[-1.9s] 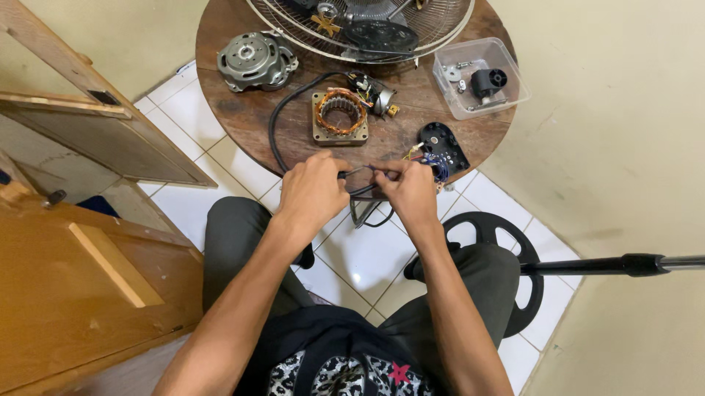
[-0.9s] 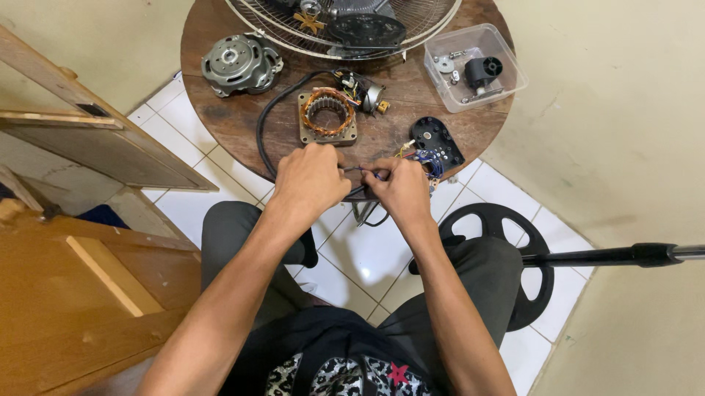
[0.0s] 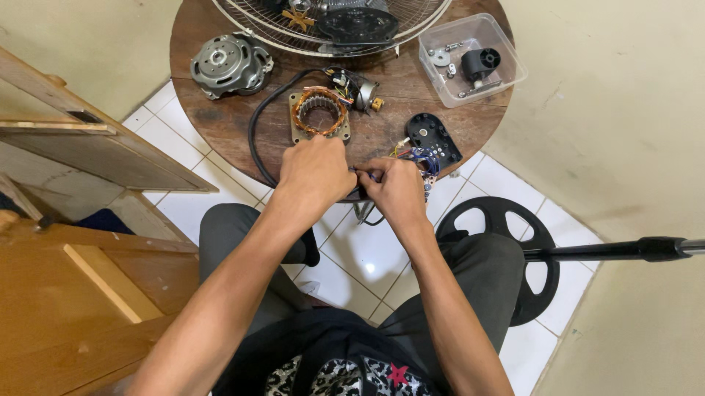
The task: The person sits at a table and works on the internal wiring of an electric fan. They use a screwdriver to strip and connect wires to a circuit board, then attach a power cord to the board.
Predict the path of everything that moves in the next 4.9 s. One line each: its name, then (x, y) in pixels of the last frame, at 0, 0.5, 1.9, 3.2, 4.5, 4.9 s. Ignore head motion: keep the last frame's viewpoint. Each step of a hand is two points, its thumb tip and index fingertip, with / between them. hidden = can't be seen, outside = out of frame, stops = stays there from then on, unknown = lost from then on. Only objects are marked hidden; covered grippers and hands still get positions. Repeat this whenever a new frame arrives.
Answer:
black-handled screwdriver: (351, 169) hidden hidden (349, 175) (347, 173) (332, 178)
left hand: (346, 176)/(333, 169) (365, 166)/(360, 145) (350, 174)/(343, 173) (352, 200)/(346, 171) (341, 167)/(344, 165) (331, 186)/(333, 168)

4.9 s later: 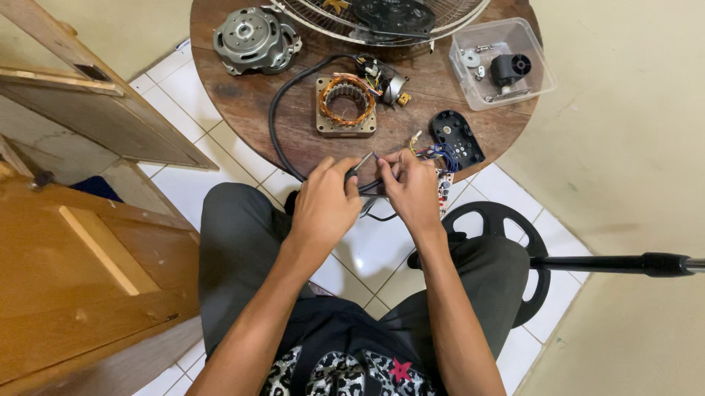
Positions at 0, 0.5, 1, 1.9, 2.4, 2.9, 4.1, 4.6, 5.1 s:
black-handled screwdriver: (354, 171) (374, 163) (375, 164) (376, 168) (377, 167) (375, 161) hidden hidden hidden
left hand: (352, 179)/(355, 160) (368, 180)/(367, 173) (377, 169)/(373, 165) (369, 176)/(367, 176) (371, 174)/(368, 176) (370, 166)/(368, 165) (386, 176)/(377, 174) (384, 177)/(376, 178) (383, 171)/(378, 174)
right hand: (380, 161)/(386, 163) (380, 162)/(385, 165) (381, 172)/(389, 171) (379, 167)/(382, 166) (380, 168)/(382, 166) (380, 168)/(384, 168) (383, 177)/(388, 175) (379, 177)/(386, 176) (379, 173)/(385, 178)

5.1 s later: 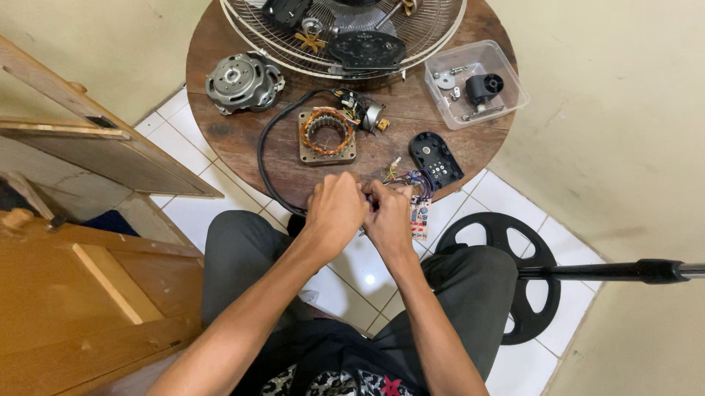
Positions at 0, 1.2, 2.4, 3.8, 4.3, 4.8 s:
black-handled screwdriver: hidden hidden hidden (348, 165) (328, 205) (328, 219)
wire harness with circuit board: (418, 198) (417, 195) (417, 196) (381, 219) (379, 236) (394, 215)
left hand: (359, 191)/(356, 195) (359, 186)/(353, 192) (347, 187)/(344, 182) (356, 169)/(359, 164) (357, 208)/(368, 198) (359, 225)/(368, 215)
right hand: (356, 194)/(363, 198) (356, 191)/(364, 197) (359, 194)/(366, 196) (381, 185)/(369, 178) (377, 225)/(370, 216) (388, 236)/(384, 215)

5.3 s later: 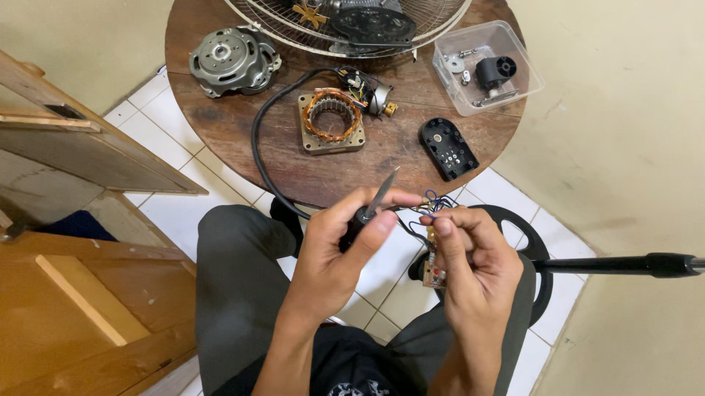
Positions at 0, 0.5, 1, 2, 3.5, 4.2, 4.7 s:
black-handled screwdriver: (367, 212) (339, 181) (349, 173) hidden hidden hidden (350, 179)
wire harness with circuit board: (433, 236) (395, 222) (393, 222) (389, 225) (416, 227) (415, 231) (368, 220)
left hand: (391, 217)/(408, 203) (351, 183)/(359, 161) (344, 182)/(348, 169) (373, 167)/(378, 149) (372, 189)/(375, 191) (365, 187)/(353, 189) (355, 177)/(355, 169)
right hand: (443, 222)/(434, 218) (383, 175)/(385, 174) (372, 174)/(374, 171) (369, 183)/(380, 181) (367, 194)/(375, 203) (367, 191)/(369, 195) (377, 194)/(379, 195)

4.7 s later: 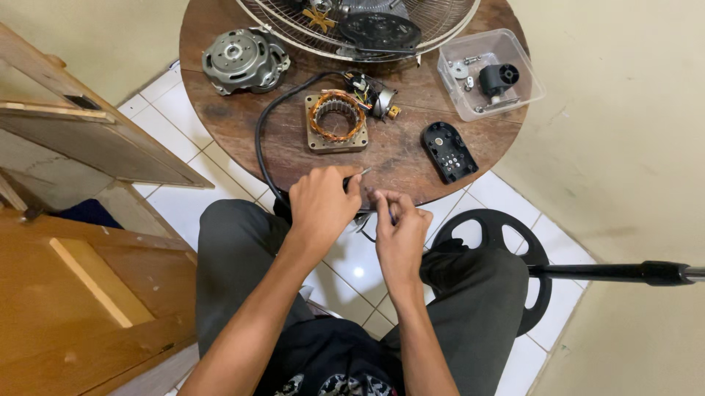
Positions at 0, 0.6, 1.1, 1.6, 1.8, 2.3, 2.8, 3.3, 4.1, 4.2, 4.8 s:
black-handled screwdriver: (351, 180) (354, 180) (367, 174) hidden hidden hidden hidden hidden (380, 174) (381, 173) hidden
wire harness with circuit board: (368, 221) (394, 192) (393, 191) (393, 190) (395, 189) hidden hidden hidden (363, 228) stops
left hand: (357, 179)/(357, 172) (356, 188)/(358, 175) (363, 180)/(358, 179) (371, 175)/(361, 168) (380, 168)/(375, 155) (397, 173)/(398, 164) (389, 172)/(394, 162) (388, 169)/(392, 161) (373, 171)/(362, 155) stops
right hand: (377, 197)/(379, 197) (379, 172)/(384, 175) (379, 173)/(383, 177) (378, 176)/(383, 177) (379, 180)/(387, 181) (375, 187)/(376, 186) (372, 192)/(375, 200) (371, 192)/(375, 202) (389, 175)/(398, 187) (395, 173)/(392, 178) (394, 173)/(396, 178)

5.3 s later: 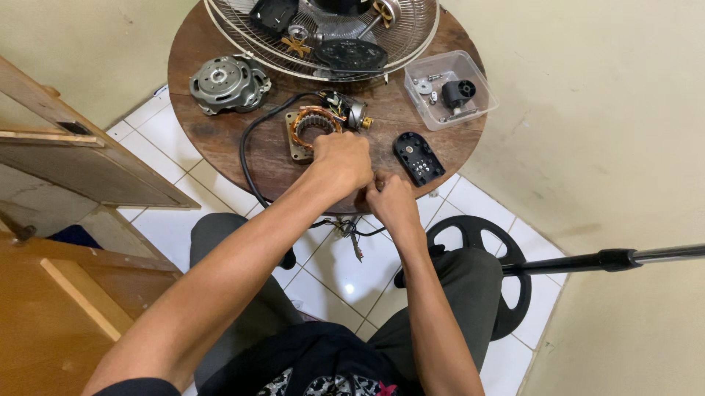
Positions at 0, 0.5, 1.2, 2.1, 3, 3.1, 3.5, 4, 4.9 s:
black-handled screwdriver: hidden hidden hidden (343, 171) (362, 162) (362, 164) (351, 167) (387, 159) (466, 172)
wire harness with circuit board: (351, 230) (353, 229) (350, 239) (349, 239) (376, 225) (378, 222) (410, 196) (417, 190) (475, 166)
left hand: (363, 177)/(354, 161) (372, 164)/(372, 157) (366, 175)/(367, 172) (338, 173)/(342, 163) (366, 168)/(355, 169) (364, 169)/(356, 171) (357, 173)/(345, 169) (415, 183)/(409, 163) (490, 196)/(476, 189)
right hand: (371, 184)/(373, 183) (363, 188)/(367, 189) (354, 203)/(358, 205) (382, 202)/(369, 206) (406, 184)/(393, 181) (411, 176)/(397, 172) (442, 128)/(427, 119) (451, 118)/(432, 108) (391, 213)/(400, 205)

